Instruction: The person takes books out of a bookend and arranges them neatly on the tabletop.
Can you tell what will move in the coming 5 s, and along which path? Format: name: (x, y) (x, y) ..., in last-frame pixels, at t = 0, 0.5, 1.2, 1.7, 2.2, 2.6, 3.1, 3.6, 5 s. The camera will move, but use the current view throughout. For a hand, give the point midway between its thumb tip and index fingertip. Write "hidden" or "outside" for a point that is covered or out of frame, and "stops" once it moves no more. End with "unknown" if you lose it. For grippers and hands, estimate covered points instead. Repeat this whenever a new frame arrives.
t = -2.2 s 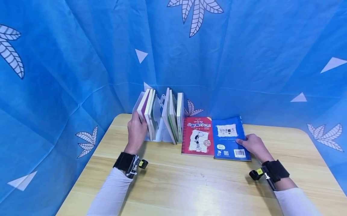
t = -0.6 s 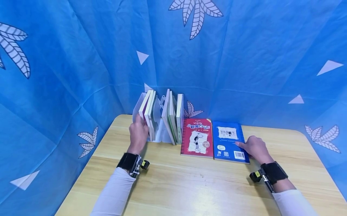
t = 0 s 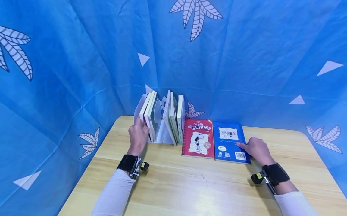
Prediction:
pink paperback book: (146, 117) (146, 119) (141, 125) (138, 129) (136, 132) (133, 133) (141, 138) (151, 142) (193, 170)
left hand: (141, 118) (140, 120) (133, 128) (128, 132) (125, 135) (120, 138) (128, 142) (137, 144) (178, 165)
right hand: (240, 149) (238, 140) (232, 145) (229, 147) (228, 148) (227, 148) (224, 151) (221, 152) (199, 164)

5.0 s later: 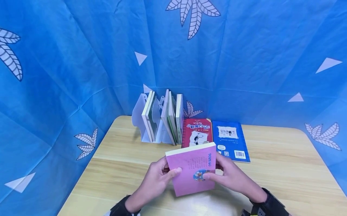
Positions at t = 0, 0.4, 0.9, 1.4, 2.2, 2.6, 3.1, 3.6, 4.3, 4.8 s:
pink paperback book: (192, 170) (195, 171) (196, 171) (201, 168) (220, 151) (233, 146) (245, 142) (252, 140) (264, 140) (269, 143)
left hand: (177, 165) (181, 166) (182, 166) (183, 162) (162, 143) (149, 134) (144, 130) (139, 125) (140, 121) (140, 120)
right hand: (198, 163) (199, 166) (200, 167) (206, 161) (225, 148) (237, 141) (248, 138) (255, 135) (269, 132) (273, 135)

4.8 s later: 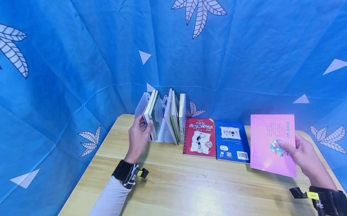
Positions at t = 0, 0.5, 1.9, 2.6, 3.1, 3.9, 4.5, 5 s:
pink paperback book: (273, 145) (276, 148) (268, 146) (266, 146) stops
right hand: (277, 137) (278, 140) (271, 138) (270, 139) (270, 141) (269, 146) (270, 148) (273, 143)

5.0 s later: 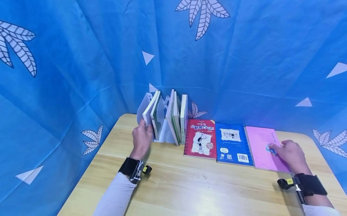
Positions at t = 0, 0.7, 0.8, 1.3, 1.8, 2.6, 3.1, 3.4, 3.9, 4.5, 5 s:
pale lavender book with a deer picture: (150, 116) (148, 120) (147, 121) (145, 127) (143, 133) (149, 145) (166, 153) (173, 156) (189, 162) (199, 165) (202, 167)
left hand: (145, 124) (143, 127) (142, 128) (137, 132) (132, 140) (135, 153) (150, 159) (158, 162) (171, 166) (180, 168) (183, 168)
right hand: (275, 146) (264, 138) (262, 139) (253, 144) (244, 148) (235, 151) (226, 154) (221, 155) (213, 156) (209, 160) (211, 161)

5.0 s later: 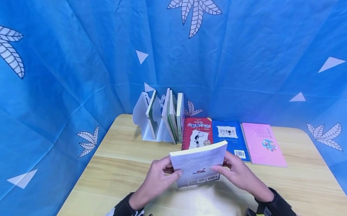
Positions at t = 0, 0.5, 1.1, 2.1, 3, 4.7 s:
pale lavender book with a deer picture: (198, 164) (201, 165) (206, 166) (237, 150) (268, 147) hidden
left hand: (180, 166) (182, 166) (182, 163) (168, 147) (153, 135) (147, 120)
right hand: (207, 159) (211, 158) (216, 158) (247, 143) (281, 139) unknown

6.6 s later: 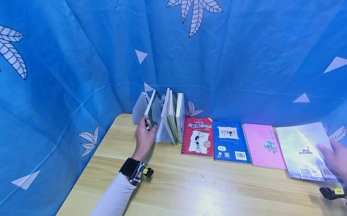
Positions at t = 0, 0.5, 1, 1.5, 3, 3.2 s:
pale lavender book with a deer picture: hidden (305, 149) (301, 149) (299, 149) (296, 148) (296, 148)

